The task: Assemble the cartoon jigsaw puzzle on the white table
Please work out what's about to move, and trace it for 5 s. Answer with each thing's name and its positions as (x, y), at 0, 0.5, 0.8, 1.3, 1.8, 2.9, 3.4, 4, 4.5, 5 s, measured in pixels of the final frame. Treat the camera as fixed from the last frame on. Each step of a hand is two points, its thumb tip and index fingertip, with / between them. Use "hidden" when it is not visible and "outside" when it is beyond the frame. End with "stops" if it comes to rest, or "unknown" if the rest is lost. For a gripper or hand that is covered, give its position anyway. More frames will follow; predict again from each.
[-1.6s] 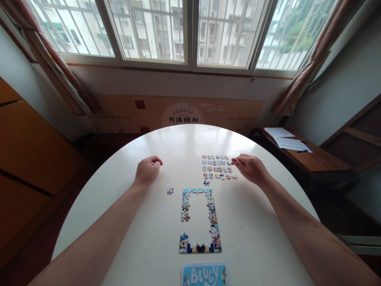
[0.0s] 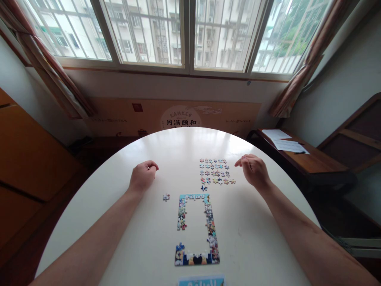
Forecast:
Bluey reference picture card: (201, 282) (201, 282) (201, 282) (201, 282) (201, 282) (201, 282) outside outside stops
right hand: (243, 158)/(236, 168) (242, 158)/(237, 168) (239, 158)/(241, 172) (243, 161)/(244, 176) (238, 162)/(238, 174) outside outside outside (247, 153)/(240, 146) (235, 166)/(228, 163)

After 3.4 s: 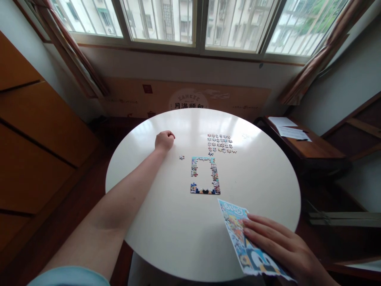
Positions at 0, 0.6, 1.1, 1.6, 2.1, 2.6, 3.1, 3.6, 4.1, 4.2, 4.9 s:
Bluey reference picture card: (250, 241) (208, 221) stops
small multicolored jigsaw edge piece: (226, 145) (226, 145) (226, 145) (226, 145) (226, 145) (226, 145) (226, 145) (226, 145) (226, 145) (226, 145) (205, 150)
left hand: (171, 139)/(175, 139) (172, 140)/(176, 141) (172, 142)/(176, 144) (172, 142)/(175, 144) (172, 142)/(174, 144) (172, 142)/(174, 144) (172, 142)/(174, 144) (172, 142)/(174, 144) (172, 142)/(175, 144) (173, 142)/(175, 144) (198, 145)/(202, 146)
right hand: (267, 265)/(246, 232) (224, 250)/(211, 236) (246, 125)/(241, 119) (235, 139)/(230, 137) (240, 138)/(235, 136) (241, 141)/(236, 137) (242, 141)/(233, 140) (226, 147)/(223, 144) (226, 147)/(226, 145) (226, 147)/(226, 145) (206, 152)/(207, 153)

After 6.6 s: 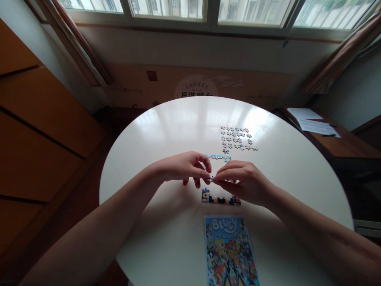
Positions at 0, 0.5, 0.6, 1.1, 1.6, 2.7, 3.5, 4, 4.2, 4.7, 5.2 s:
small multicolored jigsaw edge piece: (211, 179) (209, 182) (209, 182) (206, 187) stops
small blue-purple jigsaw edge piece: (189, 153) (189, 153) (189, 153) (189, 153) (189, 153) (189, 153) (192, 156) (195, 156) (197, 156) (209, 171) (211, 173)
left hand: (211, 178)/(210, 176) (196, 156)/(192, 157) (195, 154)/(191, 156) (199, 180)/(191, 181) (206, 187)/(190, 191) (189, 157)/(189, 153) (190, 159)/(190, 157) (193, 159)/(192, 157) (194, 160)/(193, 158) (210, 180)/(209, 171) (210, 178)/(206, 171)
right hand: (216, 183)/(213, 185) (215, 185)/(212, 186) (215, 185)/(212, 187) (213, 188)/(209, 192) (213, 191)/(207, 194) (211, 188)/(209, 195) (220, 172)/(214, 175) (222, 173)/(214, 176) (222, 173)/(214, 175) (213, 178)/(207, 179) (215, 176)/(209, 178)

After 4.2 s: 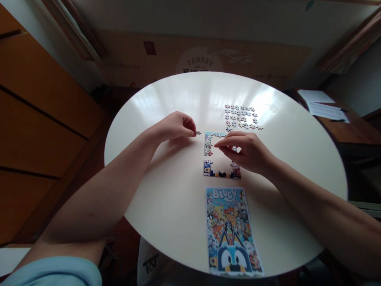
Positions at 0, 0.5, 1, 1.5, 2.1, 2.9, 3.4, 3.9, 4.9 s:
small blue-purple jigsaw edge piece: (198, 133) (210, 145) (212, 148) (208, 152) (204, 156) stops
left hand: (195, 137)/(194, 135) (210, 154)/(209, 146) (210, 152)/(207, 146) (200, 147)/(196, 145) (199, 159)/(192, 155) (202, 143)/(209, 139) (203, 145)/(210, 146) (202, 145)/(210, 145) (204, 148)/(210, 143)
right hand: (223, 148)/(215, 150) (214, 151)/(207, 152) (215, 150)/(210, 153) (212, 155)/(209, 157) (209, 160)/(206, 162) (214, 157)/(211, 160) (212, 161)/(208, 161) (210, 161)/(207, 162) (229, 136)/(224, 138)

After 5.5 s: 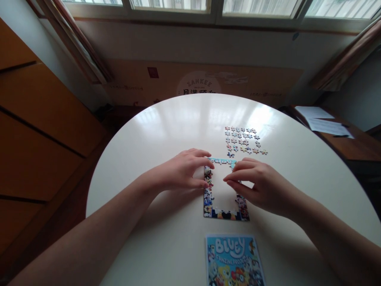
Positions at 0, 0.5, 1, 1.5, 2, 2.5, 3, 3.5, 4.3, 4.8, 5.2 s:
left hand: (208, 187)/(214, 172) (208, 188)/(215, 177) (209, 187)/(213, 178) (211, 188)/(215, 178) (212, 187)/(218, 175) (196, 144)/(186, 154) (200, 141)/(193, 154) (204, 145)/(190, 155) (202, 146)/(189, 156) (203, 146)/(192, 156) (201, 140)/(189, 147)
right hand: (229, 183)/(225, 186) (219, 202)/(221, 207) (216, 198)/(212, 201) (217, 202)/(215, 204) (223, 192)/(217, 195) (255, 144)/(254, 156) (264, 138)/(263, 153) (243, 213)/(264, 204) outside/(242, 264) (332, 163)/(333, 190) (369, 46)/(321, 84)

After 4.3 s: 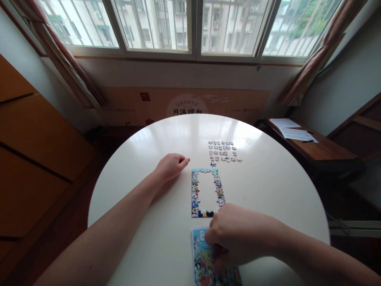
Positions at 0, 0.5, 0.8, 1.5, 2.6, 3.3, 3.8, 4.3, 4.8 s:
left hand: (190, 160)/(180, 169) (191, 160)/(182, 169) (189, 155)/(179, 162) (188, 158)/(179, 165) (187, 152)/(177, 161) (185, 152)/(174, 158) stops
right hand: (217, 273)/(224, 253) (247, 163)/(259, 179) (272, 96)/(259, 114) (247, 131)/(243, 137) unknown

